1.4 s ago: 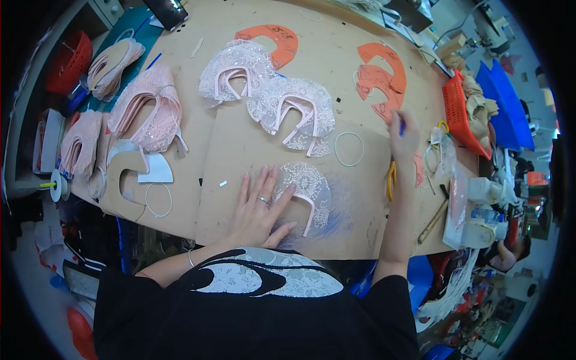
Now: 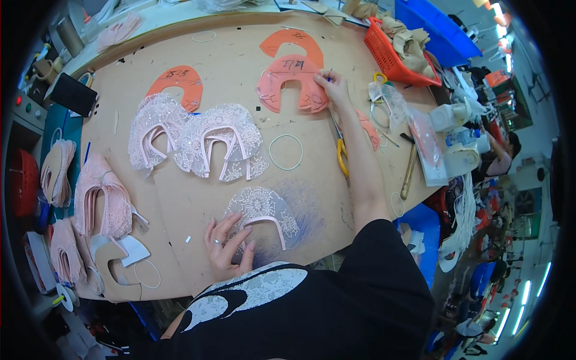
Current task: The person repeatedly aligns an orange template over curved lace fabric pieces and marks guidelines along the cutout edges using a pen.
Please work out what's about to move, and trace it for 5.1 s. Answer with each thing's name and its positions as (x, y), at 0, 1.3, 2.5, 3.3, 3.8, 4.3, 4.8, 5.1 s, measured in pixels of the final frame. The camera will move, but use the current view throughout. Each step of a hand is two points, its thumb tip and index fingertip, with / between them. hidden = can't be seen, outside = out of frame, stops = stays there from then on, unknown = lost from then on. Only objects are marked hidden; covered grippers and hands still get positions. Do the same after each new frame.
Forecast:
orange template marked 23-24: hidden (276, 131) (244, 200) (248, 193) (277, 172) (229, 174) (246, 195) (245, 194)
orange template marked 27-29: (292, 69) hidden hidden hidden (210, 61) stops
blue pen: (326, 77) (346, 115) (311, 184) (308, 171) (323, 157) (321, 142) (282, 172) (281, 177)
curved lace piece with pink trim: (263, 205) (234, 233) (234, 233) (234, 233) (234, 233) (234, 233) hidden hidden
left hand: (253, 246)/(250, 230) (184, 215)/(183, 187) (231, 221)/(229, 213) (230, 228)/(215, 205) (229, 231)/(216, 204) (225, 203)/(228, 179) (240, 208)/(224, 187) (239, 215)/(233, 208)
right hand: (315, 73)/(314, 77) (323, 150)/(318, 132) (276, 210)/(279, 183) (275, 206)/(284, 190) (298, 186)/(305, 183) (283, 174)/(298, 135) (267, 194)/(265, 175) (262, 204)/(262, 185)

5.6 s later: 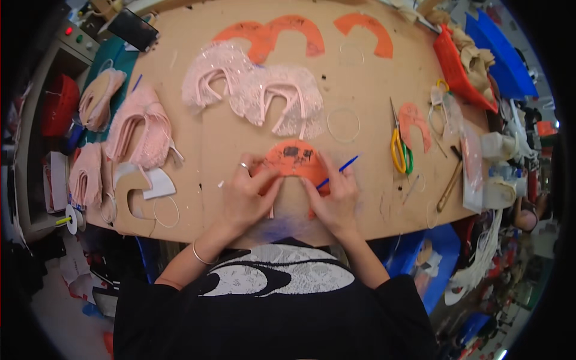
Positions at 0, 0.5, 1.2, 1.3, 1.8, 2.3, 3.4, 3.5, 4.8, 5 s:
blue pen: (337, 172) (341, 177) (356, 156) (359, 133) (322, 70) stops
blue pen: hidden hidden hidden hidden hidden hidden (294, 30) (342, 48) (342, 167) (337, 176)
thin pen refill: (410, 191) (410, 191) (410, 191) (410, 191) (404, 190) (408, 123) hidden hidden (422, 155) (422, 155)
right hand: (308, 179)/(321, 152) (309, 185)/(325, 153) (348, 150)/(344, 148) (365, 136)/(364, 130) (403, 192)/(405, 197) (408, 126)/(410, 113) (301, 54)/(306, 52) (328, 52)/(322, 56) (328, 168)/(322, 164) (323, 165)/(316, 158)

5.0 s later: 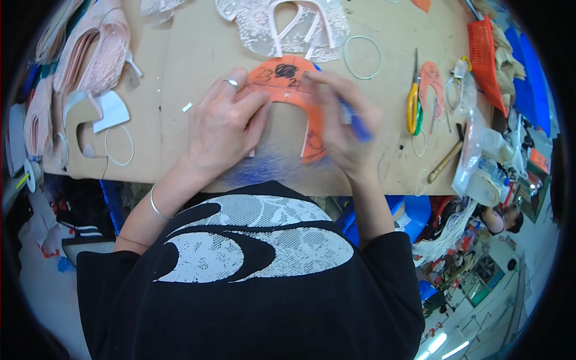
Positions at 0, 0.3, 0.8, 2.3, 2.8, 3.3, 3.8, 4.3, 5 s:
orange template marked 23-24: (285, 81) (280, 80) (291, 81) (292, 78) (291, 73) (283, 90) (414, 57) (309, 78) (295, 83)
blue pen: (349, 112) (297, 100) (278, 132) (343, 151) (344, 171) (334, 109) (443, 98) (370, 121) (391, 106)
curved lace piece with pink trim: hidden (305, 151) hidden hidden hidden (228, 122) (382, 54) (408, 51) (408, 51)
curved lace piece with pink trim: hidden hidden hidden hidden hidden outside (344, 6) (302, 151) (302, 151)
left hand: (260, 112)/(260, 98) (255, 149)/(253, 105) (255, 148)/(256, 105) (301, 150)/(320, 115) (301, 148)/(322, 113) (312, 5)/outside (283, 2)/outside (262, 93)/(258, 50) (267, 103)/(268, 96)
right hand: (332, 94)/(325, 82) (287, 90)/(272, 83) (253, 138)/(251, 133) (325, 141)/(324, 140) (324, 153)/(314, 152) (307, 109)/(327, 87) (432, 79)/(437, 78) (340, 102)/(351, 83) (377, 97)/(369, 76)

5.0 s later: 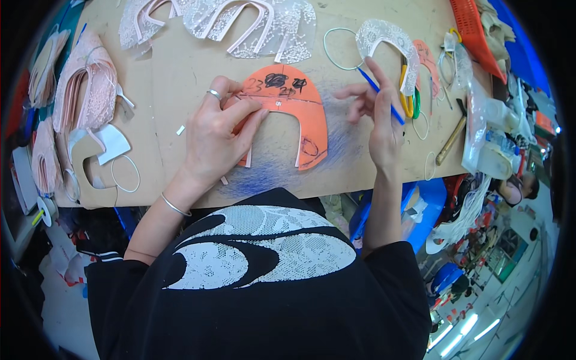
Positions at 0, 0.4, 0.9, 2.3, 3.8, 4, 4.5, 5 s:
orange template marked 23-24: (281, 89) (279, 91) (270, 85) (279, 85) (412, 28) (477, 53) (284, 82) (270, 89)
blue pen: (381, 94) (351, 104) (306, 95) (344, 166) (455, 59) (479, 110) (346, 67) (345, 83)
curved lace piece with pink trim: (298, 153) (298, 153) (298, 153) hidden (388, 44) stops
curved lace piece with pink trim: hidden hidden hidden hidden outside outside (291, 154) (291, 154)
left hand: (257, 113)/(256, 106) (258, 112)/(257, 108) (249, 157)/(248, 117) (298, 158)/(315, 120) (252, 7)/(250, 7) outside (240, 111)/(232, 77) (246, 120)/(244, 104)
right hand: (364, 88)/(353, 67) (325, 99)/(322, 100) (287, 95)/(277, 99) (329, 157)/(325, 157) (430, 54)/(435, 52) (481, 92)/(479, 84) (320, 94)/(321, 72) (294, 118)/(299, 104)

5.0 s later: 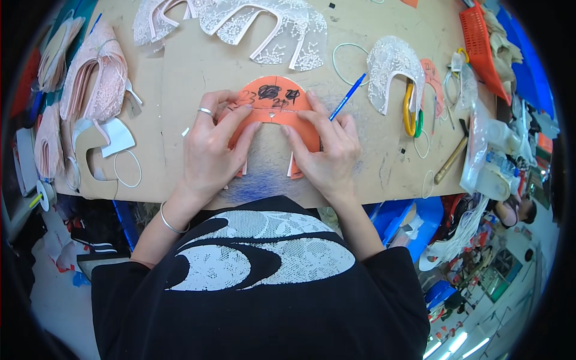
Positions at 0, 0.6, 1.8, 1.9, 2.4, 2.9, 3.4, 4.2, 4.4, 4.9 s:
orange template marked 23-24: (275, 99) (277, 100) (263, 96) (261, 97) (275, 95) (271, 94) (272, 92) (267, 103) (418, 42) (465, 73)
blue pen: (347, 97) (352, 79) (298, 106) (295, 108) (316, 160) (342, 154) (332, 169) (319, 124) (443, 106) (467, 143)
curved lace piece with pink trim: (291, 165) (291, 165) (291, 165) (291, 165) (291, 165) (291, 165) (291, 165) (269, 127) (391, 59) (389, 50)
curved lace piece with pink trim: hidden hidden hidden hidden hidden hidden hidden (266, 5) (265, 7) (289, 95)
left hand: (249, 127)/(248, 111) (254, 122)/(253, 117) (241, 159)/(239, 125) (244, 164)/(241, 125) (241, 167)/(239, 122) (293, 170)/(318, 130) (287, 166)/(313, 131) (252, 3)/outside (251, 19)/(261, 12) (251, 107)/(259, 90)
right hand: (295, 129)/(301, 115) (371, 86)/(344, 72) (276, 104)/(267, 103) (276, 107)/(268, 106) (276, 170)/(275, 170) (320, 145)/(314, 147) (320, 162)/(317, 162) (287, 130)/(300, 113) (422, 76)/(429, 72) (472, 113)/(467, 106)

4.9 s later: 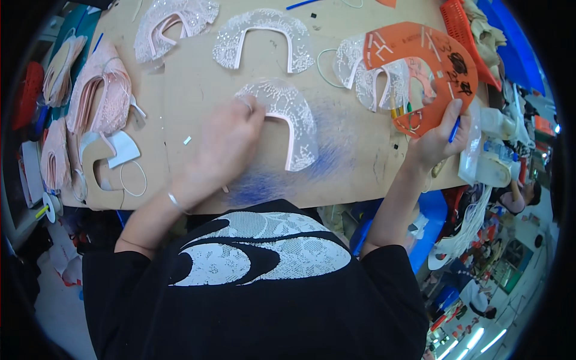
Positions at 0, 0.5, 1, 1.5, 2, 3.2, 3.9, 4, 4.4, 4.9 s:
orange template marked 23-24: (443, 61) (273, 99) (273, 101) (272, 99) (264, 101) (271, 96) (270, 97) (270, 96) (270, 97) (289, 106)
blue pen: (455, 129) (320, 117) (367, 97) (330, 114) (290, 116) (256, 152) (329, 149) (332, 159) (341, 163) (328, 119)
curved lace piece with pink trim: (281, 102) (289, 156) (289, 156) (289, 156) (289, 156) (289, 156) (289, 156) hidden hidden hidden
left hand: (247, 116)/(253, 100) (250, 120)/(246, 102) (252, 123)/(249, 116) (253, 124)/(251, 119) (243, 162)/(241, 125) (245, 162)/(241, 117) (290, 167)/(305, 130) (288, 166)/(305, 132) (288, 165)/(306, 134) (293, 134)/(302, 94)
right hand: (455, 98)/(449, 92) (296, 115)/(301, 98) (343, 88)/(336, 73) (312, 100)/(306, 103) (271, 111)/(265, 108) (244, 150)/(241, 153) (313, 144)/(306, 143) (318, 154)/(311, 153) (321, 161)/(320, 159) (311, 122)/(324, 105)

